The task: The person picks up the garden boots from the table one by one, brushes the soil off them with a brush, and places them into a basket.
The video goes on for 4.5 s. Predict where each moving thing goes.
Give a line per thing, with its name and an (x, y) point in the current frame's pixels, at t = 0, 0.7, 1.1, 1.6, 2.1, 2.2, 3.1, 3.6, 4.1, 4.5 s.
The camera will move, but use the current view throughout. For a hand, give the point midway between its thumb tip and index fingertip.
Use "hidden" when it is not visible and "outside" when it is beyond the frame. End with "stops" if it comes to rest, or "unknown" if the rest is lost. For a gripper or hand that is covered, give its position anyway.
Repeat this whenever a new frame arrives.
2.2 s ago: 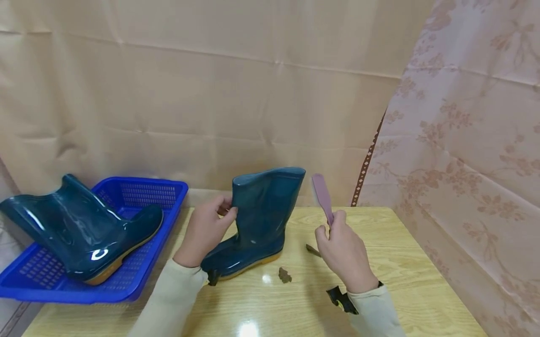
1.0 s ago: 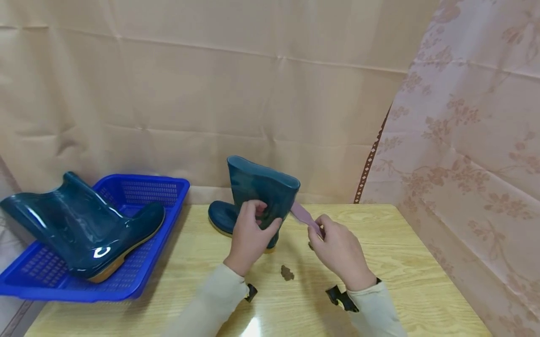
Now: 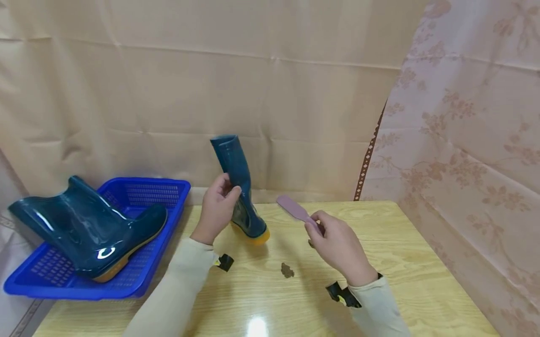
dark teal rubber boot: (241, 192) (240, 202) (249, 206) stops
pink brush: (298, 212) (283, 216) (286, 214) (287, 210) (285, 202) (279, 199) (272, 198) (264, 206) (273, 206) (268, 205)
brown patch of soil: hidden (250, 191) (259, 198) (252, 197) (254, 198) (253, 197) (253, 201) (261, 195) (250, 198) (251, 198)
left hand: (243, 183) (222, 194) (240, 196) (229, 191) (219, 195) (219, 193) (221, 195) stops
right hand: (308, 225) (295, 229) (297, 226) (298, 223) (297, 216) (294, 213) (290, 215) (282, 219) stops

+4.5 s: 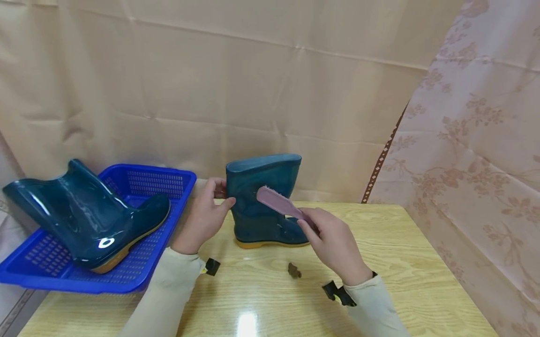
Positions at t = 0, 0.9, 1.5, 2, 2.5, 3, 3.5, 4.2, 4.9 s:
pink brush: (281, 203) (288, 209) (281, 197) (287, 206) (274, 212) (286, 212) (277, 212) (273, 216) (289, 208)
brown patch of soil: (262, 195) (264, 193) (267, 201) (265, 196) (274, 197) (270, 195) (274, 197) (273, 197) (269, 194)

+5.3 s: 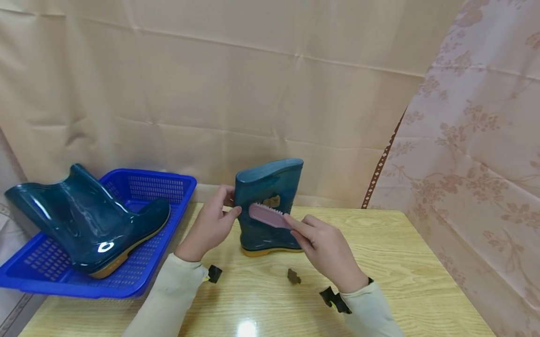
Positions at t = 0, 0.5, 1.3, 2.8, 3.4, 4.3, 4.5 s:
dark teal rubber boot: (267, 212) (267, 211) (267, 211) (260, 212) stops
pink brush: (272, 217) (281, 212) (274, 216) (269, 222) (284, 219) (285, 216) (282, 225)
left hand: (241, 199) (241, 200) (242, 202) (232, 199) (225, 192) (231, 193) (232, 193)

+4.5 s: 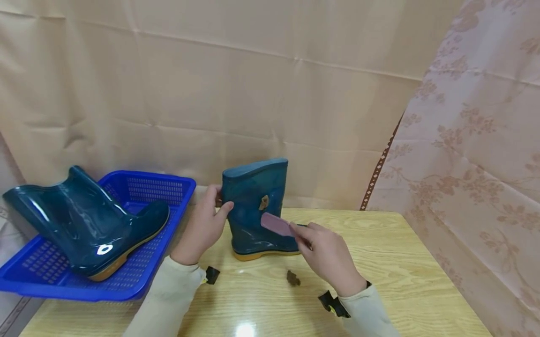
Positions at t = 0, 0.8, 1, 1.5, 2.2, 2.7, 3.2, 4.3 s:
pink brush: (281, 227) (282, 218) (284, 220) (284, 218) (297, 222) (307, 223) (312, 225) (282, 225)
brown patch of soil: (264, 202) (267, 200) (272, 203) (271, 201) (279, 212) (294, 217) (292, 225) hidden
right hand: (293, 232) (295, 226) (296, 227) (297, 226) (308, 228) (315, 230) (322, 232) (297, 233)

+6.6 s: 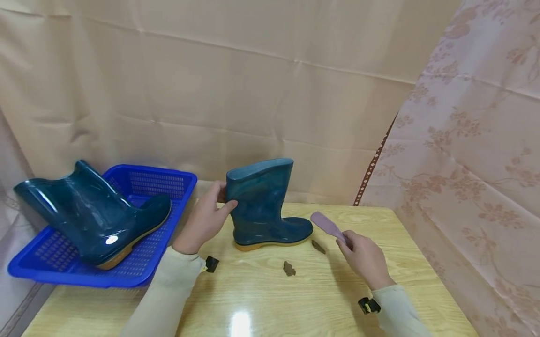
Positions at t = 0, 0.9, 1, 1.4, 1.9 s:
pink brush: (329, 227) (345, 248) (345, 249) (346, 253) hidden
left hand: (235, 194) (235, 206) (236, 207) (245, 198) unknown
right hand: (339, 242) (354, 265) (355, 268) (353, 275) unknown

